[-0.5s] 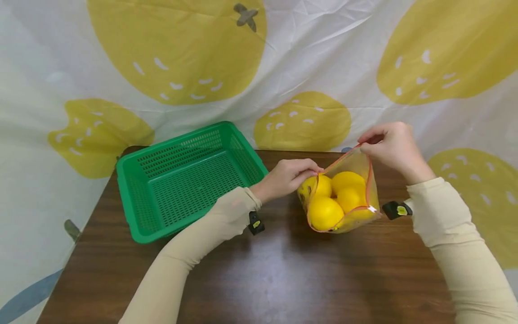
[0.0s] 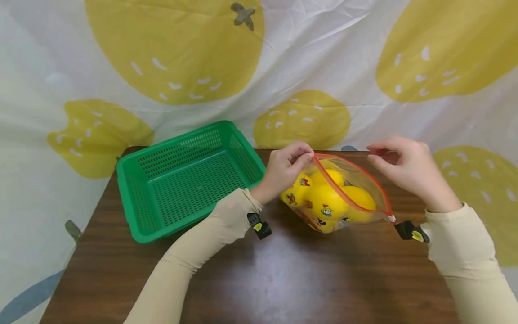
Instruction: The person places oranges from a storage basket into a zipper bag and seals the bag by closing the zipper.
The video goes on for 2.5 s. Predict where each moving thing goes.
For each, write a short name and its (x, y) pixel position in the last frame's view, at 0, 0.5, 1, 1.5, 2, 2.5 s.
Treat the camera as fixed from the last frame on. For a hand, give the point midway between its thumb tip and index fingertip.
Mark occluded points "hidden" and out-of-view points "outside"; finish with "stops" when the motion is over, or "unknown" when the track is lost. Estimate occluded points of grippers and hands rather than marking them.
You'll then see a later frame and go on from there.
clear zipper bag of oranges: (330, 196) (325, 194) (322, 192) (315, 192) stops
left hand: (312, 155) (305, 150) (296, 148) (273, 153) (271, 151) (320, 143)
right hand: (364, 157) (372, 215) (384, 194) (379, 169) stops

